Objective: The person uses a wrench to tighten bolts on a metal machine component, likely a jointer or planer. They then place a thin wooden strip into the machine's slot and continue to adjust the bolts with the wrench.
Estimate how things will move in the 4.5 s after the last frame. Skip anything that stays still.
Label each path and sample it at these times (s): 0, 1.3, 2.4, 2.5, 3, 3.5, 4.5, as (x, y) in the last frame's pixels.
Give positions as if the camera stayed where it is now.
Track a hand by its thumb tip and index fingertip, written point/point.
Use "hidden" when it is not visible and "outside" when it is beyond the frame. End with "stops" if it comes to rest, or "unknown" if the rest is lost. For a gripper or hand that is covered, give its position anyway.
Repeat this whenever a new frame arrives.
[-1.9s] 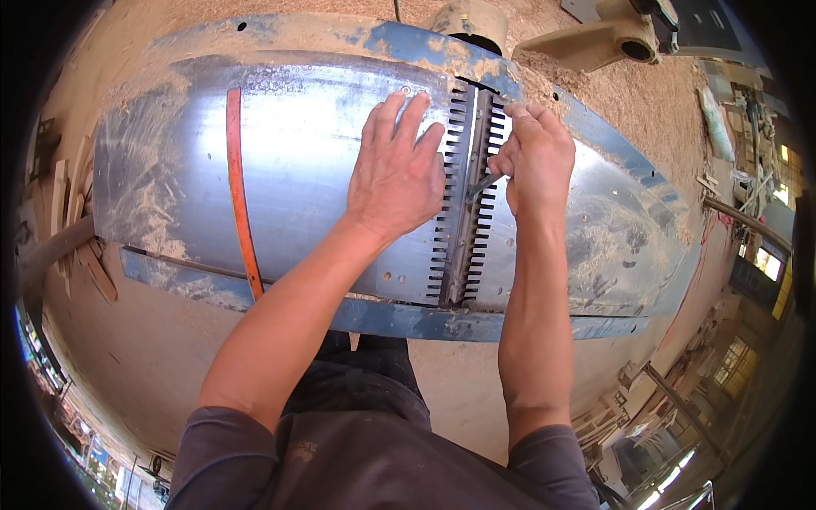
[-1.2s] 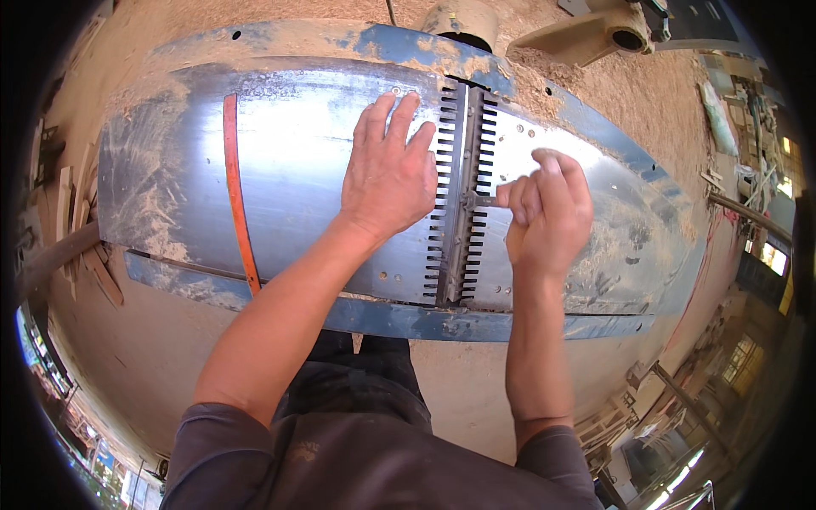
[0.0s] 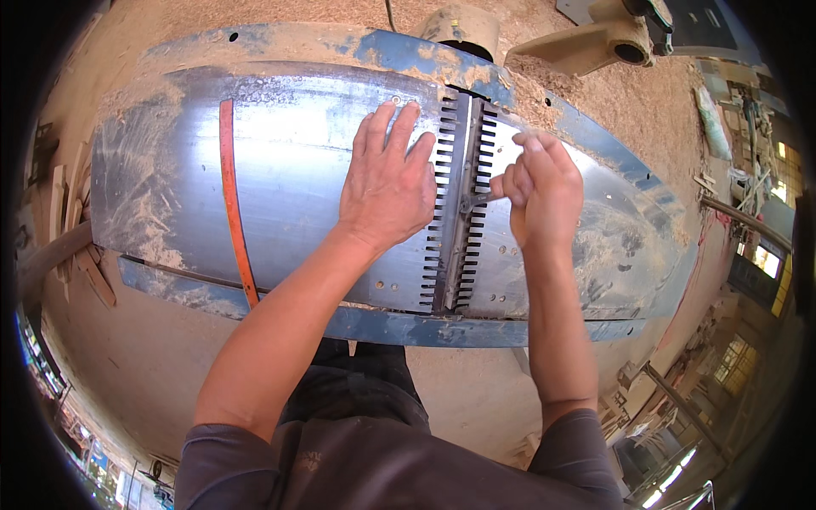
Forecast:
metal open-end wrench: (487, 198) (476, 208) (486, 143) (490, 154) (494, 149) (484, 139) (492, 142)
left hand: (425, 170)/(427, 138) (427, 167)/(426, 134) (463, 63)/(454, 21) stops
right hand: (529, 138)/(513, 138) (518, 175)/(508, 174) (514, 76)/(504, 77) (525, 100)/(514, 99) (550, 104)/(534, 99) (494, 65)/(483, 70) (524, 70)/(509, 74)

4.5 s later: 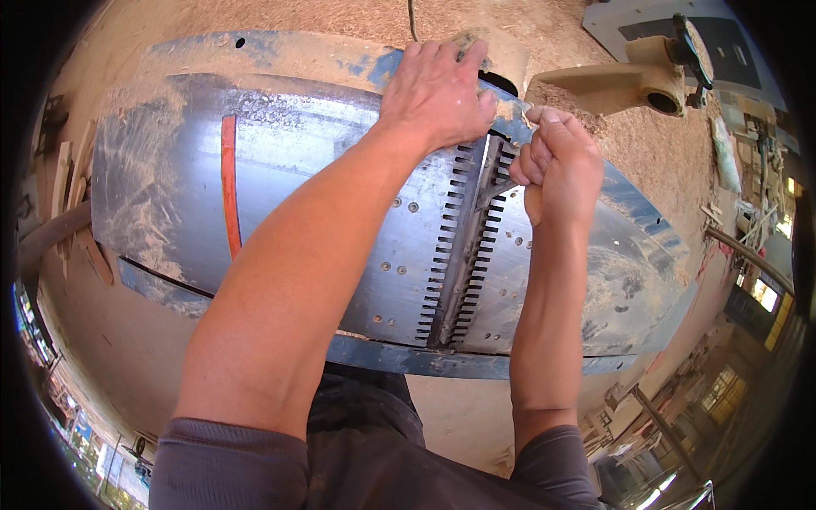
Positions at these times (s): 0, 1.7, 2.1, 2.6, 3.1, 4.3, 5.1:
metal open-end wrench: (505, 186) (520, 161) (508, 141) (513, 146) (512, 156) (492, 222) (498, 233)
right hand: (548, 111)/(532, 114) (578, 129)/(567, 120) (537, 76)/(529, 79) (568, 129)/(560, 118) (585, 114)/(550, 130) (557, 244)/(523, 257) (573, 255)/(539, 261)

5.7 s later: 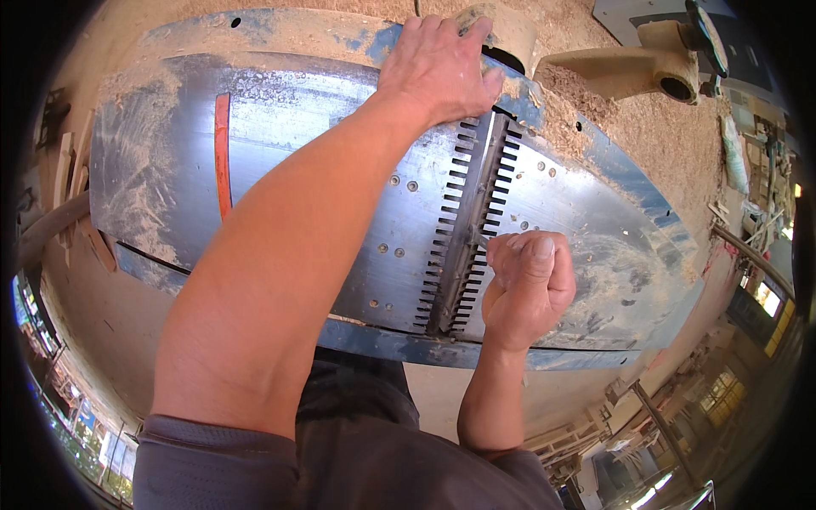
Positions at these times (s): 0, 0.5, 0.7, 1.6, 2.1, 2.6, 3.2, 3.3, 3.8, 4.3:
metal open-end wrench: (485, 242) (483, 249) (496, 247) (474, 269) (471, 266) (476, 287) (467, 306) (468, 307) (462, 311) (475, 311)
left hand: (491, 69)/(477, 20) (497, 71)/(477, 21) (494, 69)/(478, 18) (499, 73)/(478, 26) (508, 78)/(479, 16) (508, 79)/(483, 21) (502, 74)/(472, 24) (505, 77)/(475, 24) (502, 77)/(476, 20) (513, 84)/(483, 19)
right hand: (554, 233)/(520, 248) (533, 271)/(505, 273) (565, 272)/(530, 277) (524, 202)/(500, 226) (524, 211)/(499, 235) (537, 283)/(509, 300) (491, 358)/(467, 344) (492, 357)/(470, 343) (468, 378)/(450, 356) (522, 364)/(497, 351)

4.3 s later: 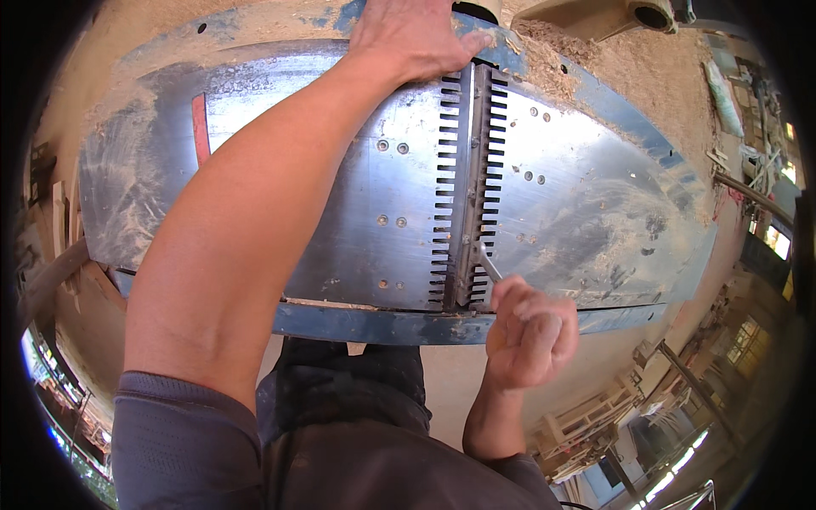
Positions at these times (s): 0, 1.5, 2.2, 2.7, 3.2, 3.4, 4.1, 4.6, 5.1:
metal open-end wrench: (492, 270) (492, 242) (475, 276) (478, 295) (482, 294) (479, 291) (475, 295) (495, 251) (491, 235)
left hand: (489, 36)/outside (482, 47)/outside (487, 49)/outside (482, 48)/outside (475, 48)/outside (475, 50)/outside (481, 57)/outside (482, 83)/outside (487, 86)/outside
right hand: (553, 321)/(523, 312) (562, 188)/(536, 219) (517, 219)/(503, 250) (530, 260)/(510, 280) (528, 280)/(506, 293) (518, 287)/(501, 299) (501, 307)/(486, 313) (573, 251)/(543, 265) (548, 169)/(526, 196)

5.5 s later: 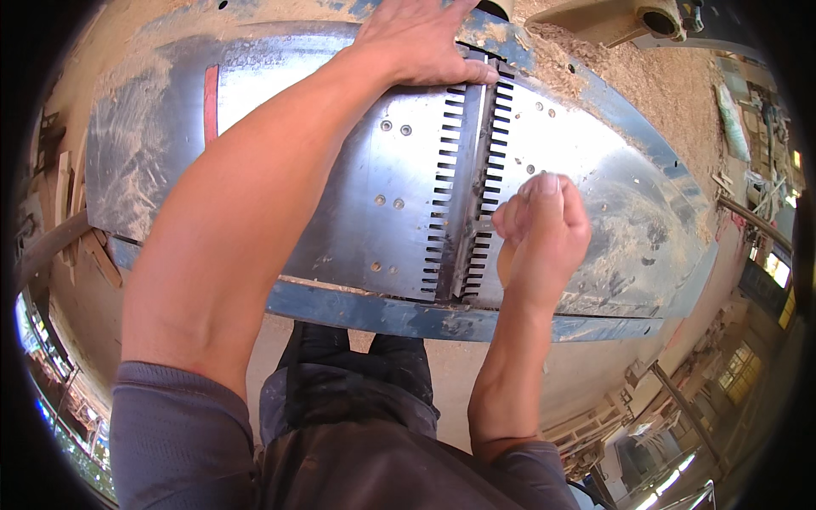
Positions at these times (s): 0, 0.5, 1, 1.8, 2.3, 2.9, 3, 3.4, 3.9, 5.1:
metal open-end wrench: (488, 226) (512, 191) (495, 188) (512, 168) (507, 130) (495, 136) (494, 134) (509, 119) (504, 110) (519, 65)
left hand: (486, 74)/outside (486, 78)/outside (488, 76)/outside (484, 79)/outside (485, 78)/outside (483, 74)/outside (483, 77)/outside (486, 80)/outside (483, 79)/outside (478, 71)/(485, 5)
right hand: (550, 174)/(530, 200) (594, 165)/(565, 187) (575, 186)/(544, 202) (607, 186)/(571, 191) (590, 138)/(556, 148) (570, 179)/(536, 177) (561, 177)/(530, 177) (597, 95)/(566, 114) (548, 35)/(529, 57) (596, 36)/(570, 53)

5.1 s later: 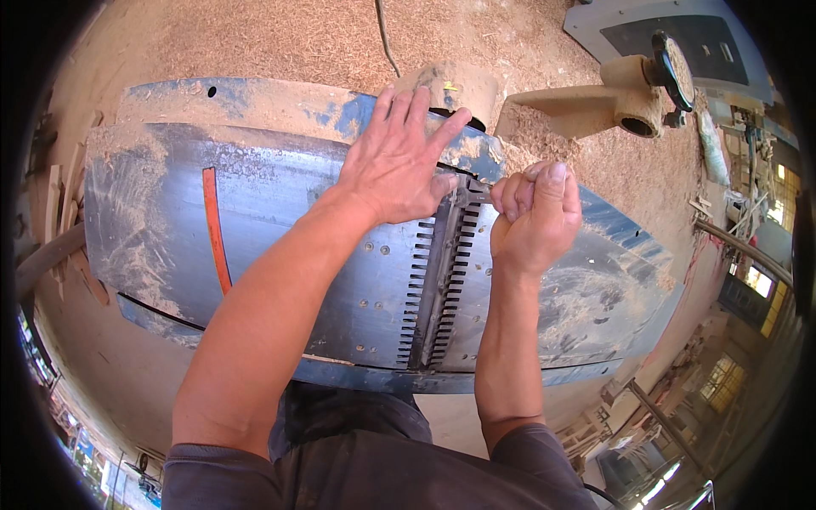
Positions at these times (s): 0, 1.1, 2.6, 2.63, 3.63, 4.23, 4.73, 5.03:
metal open-end wrench: (485, 196) (469, 214) (513, 242) (511, 238) (482, 202) (485, 196) (462, 253) (455, 256)
right hand: (563, 165)/(534, 182) (530, 222)/(503, 233) (527, 247)/(550, 241) (525, 244)/(548, 234) (550, 151)/(533, 177) (557, 133)/(537, 173) (529, 239)/(510, 269) (522, 246)/(502, 276)

